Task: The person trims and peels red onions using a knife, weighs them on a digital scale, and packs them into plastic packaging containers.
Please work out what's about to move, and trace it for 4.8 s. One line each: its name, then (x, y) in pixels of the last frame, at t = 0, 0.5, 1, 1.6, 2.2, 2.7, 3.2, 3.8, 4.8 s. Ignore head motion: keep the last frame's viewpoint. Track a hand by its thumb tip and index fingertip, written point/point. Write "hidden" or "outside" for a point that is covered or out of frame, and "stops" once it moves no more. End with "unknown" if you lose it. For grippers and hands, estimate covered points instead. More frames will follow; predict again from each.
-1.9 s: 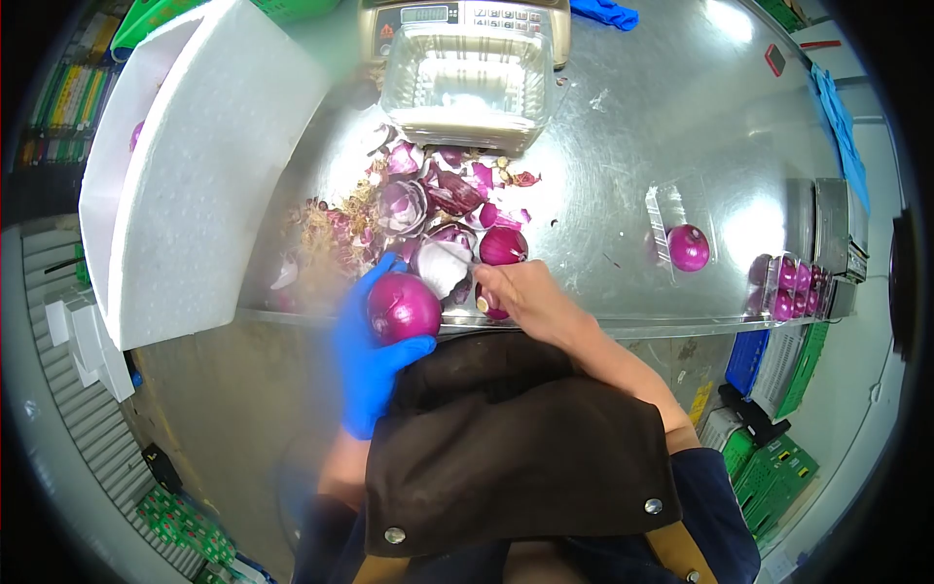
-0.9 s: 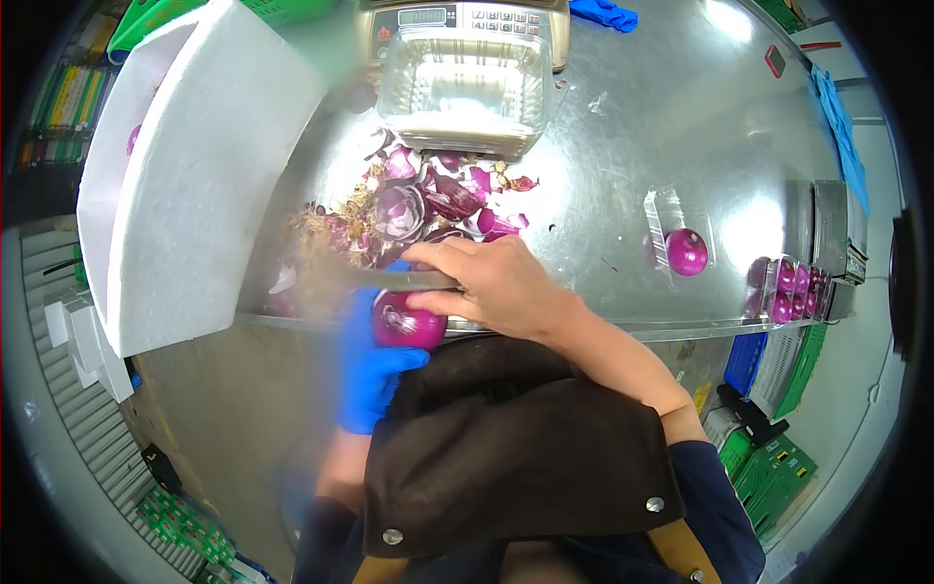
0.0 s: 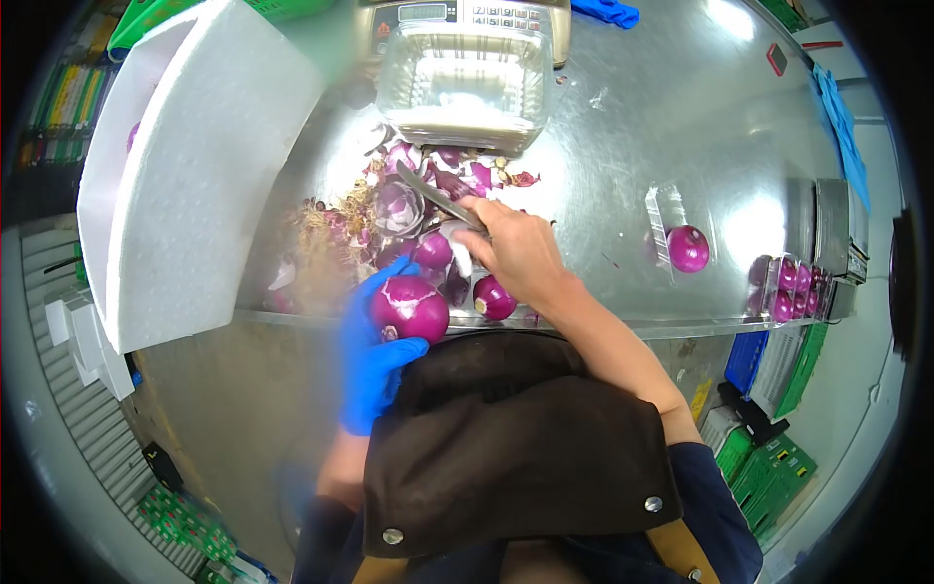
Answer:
curved peeling knife: (441, 200) (408, 292) (454, 245) (427, 216) (505, 293) (681, 61) (643, 46) (594, 31) (399, 344)
dark red onion: (409, 311) (407, 302) (398, 310) (372, 325) (496, 289) (628, 72) outside outside outside
left hand: (428, 343)/(393, 260) (426, 336)/(392, 268) (407, 341)/(378, 258) (336, 317)/(374, 264) (480, 310)/(475, 254) (482, 304)/(476, 256) (387, 306)/(371, 265) (246, 295)/(246, 249) (54, 301)/(52, 272)
right hand: (454, 239)/(470, 208) (430, 317)/(424, 262) (436, 256)/(449, 256) (443, 251)/(449, 215) (486, 338)/(502, 250) (624, 81)/(641, 52) outside (552, 42)/(563, 62) (390, 360)/(390, 344)

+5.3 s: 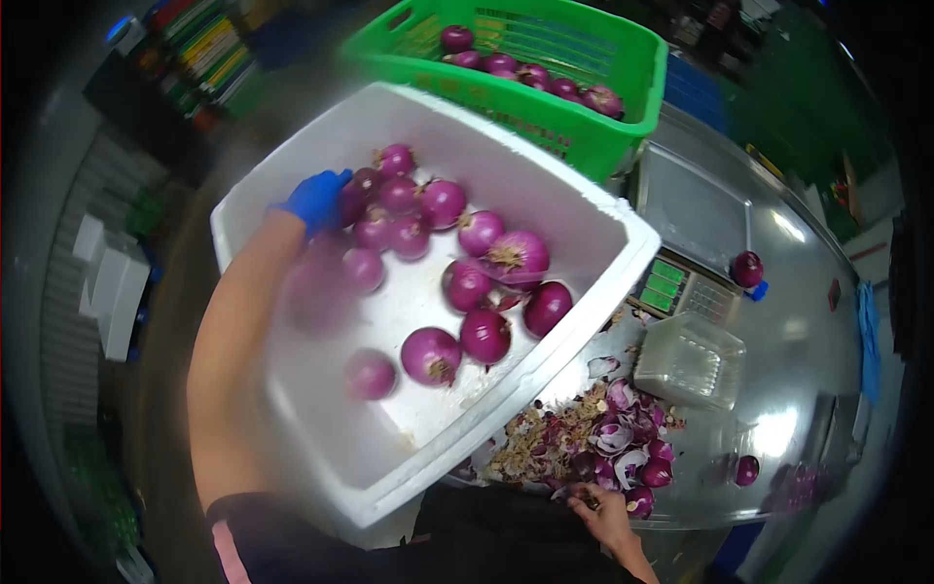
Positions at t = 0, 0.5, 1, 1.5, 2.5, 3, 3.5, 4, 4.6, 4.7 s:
curved peeling knife: (581, 496) (570, 481) (610, 518) (594, 532) (609, 518) (612, 495) (724, 493) hidden hidden hidden
red onion: (350, 197) (365, 178) (565, 501) (598, 537) (590, 515) (562, 499) (708, 492) (750, 443) (770, 476) (779, 480)
red onion: (746, 470) (746, 470) (746, 470) (746, 470) (746, 470) (746, 470) (746, 470) (750, 471) (767, 502) (775, 506)
clear plastic tray: (741, 456) (741, 456) (741, 456) (741, 456) (741, 456) (741, 456) (741, 456) (744, 454) (759, 485) (770, 489)
left hand: (338, 208)/(343, 176) (367, 203)/(365, 144) (590, 558)/(577, 437) (602, 569)/(627, 498) (594, 506)/(614, 493) (573, 500)/(584, 472) (716, 517)/(729, 464) (751, 455)/(768, 426) (753, 489)/(761, 464) (758, 499)/(765, 478)
right hand: (569, 502)/(573, 490) (568, 495)/(575, 484) (628, 535)/(641, 500) (617, 545)/(638, 527) (621, 534)/(643, 523) (626, 520)/(625, 513) (729, 495)/(740, 492) (753, 482)/(767, 478) (758, 491)/(779, 482) (767, 491)/(787, 484)

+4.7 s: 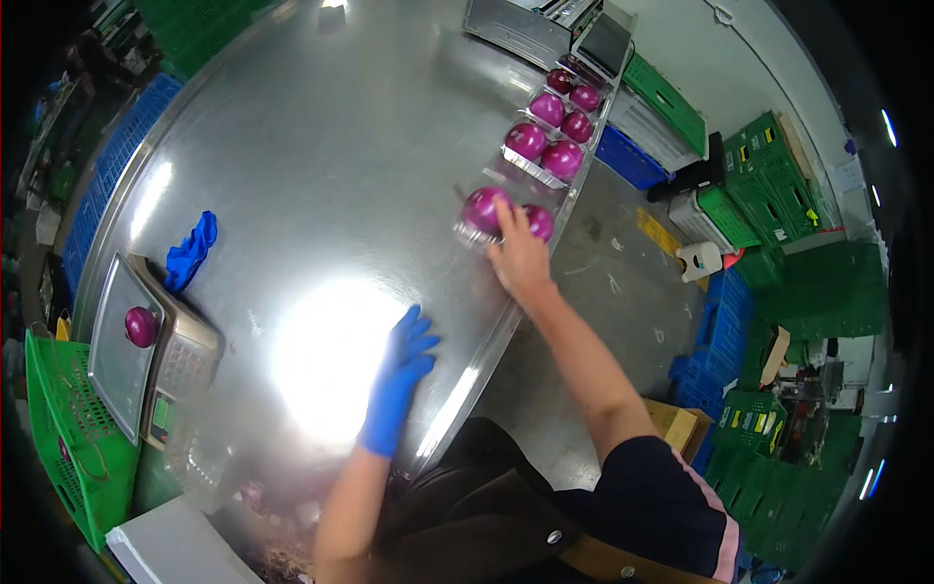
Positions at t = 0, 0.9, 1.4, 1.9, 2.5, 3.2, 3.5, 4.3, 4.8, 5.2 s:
curved peeling knife: hidden (287, 446) (242, 467) (413, 315) (279, 442) outside outside (294, 578) outside (296, 567)
red onion: (487, 210) (497, 192) stops
clear plastic tray: hidden (210, 440) (213, 458) (388, 316) (358, 384) stops
left hand: (426, 362)/(414, 312) (226, 501)/(216, 490) (231, 520)/(225, 515) unknown
right hand: (489, 247)/(501, 199) (303, 471)/(290, 452) (244, 493)/(235, 456) (411, 341)/(414, 323) (298, 457)/(298, 436) outside outside outside/(314, 575) outside (309, 579)/(321, 564)

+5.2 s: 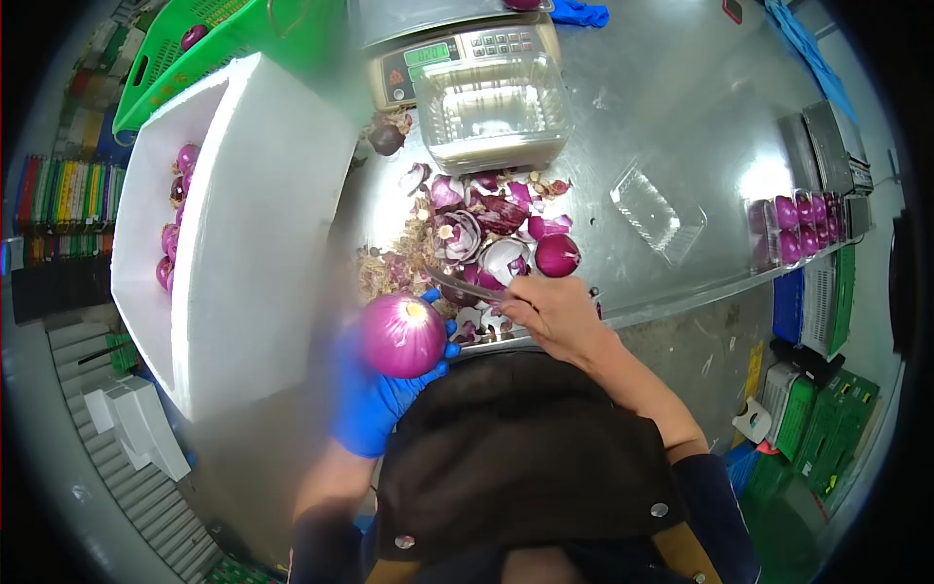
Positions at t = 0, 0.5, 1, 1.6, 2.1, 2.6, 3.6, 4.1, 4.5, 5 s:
curved peeling knife: (471, 288) (560, 276) (554, 258) (560, 317) (651, 279) (594, 283) (484, 290) (450, 274) (450, 286) (458, 297)
red onion: (403, 336) (482, 323) (496, 310) (497, 301) (607, 256) (682, 224) (671, 227) stops
red onion: (240, 273) (240, 273) (240, 273) (240, 273) (240, 273) (240, 273) (240, 273) (240, 273) (246, 270) (118, 284)
left hand: (347, 319)/(420, 302) (470, 313)/(491, 280) (454, 279)/(504, 281) (471, 282)/(490, 273) (616, 281)/(591, 204) (596, 310)/(599, 245) (161, 220)/(165, 203) (210, 252)/(216, 227) (241, 299)/(245, 241) (66, 317)/(132, 232)
right hand: (494, 309)/(518, 307) (529, 308)/(533, 253) (540, 311)/(541, 263) (513, 351)/(521, 257) (607, 299)/(636, 218) (668, 233)/(702, 210) (462, 296)/(473, 301) (438, 293)/(446, 294) (435, 290)/(443, 288) (443, 301)/(450, 294)

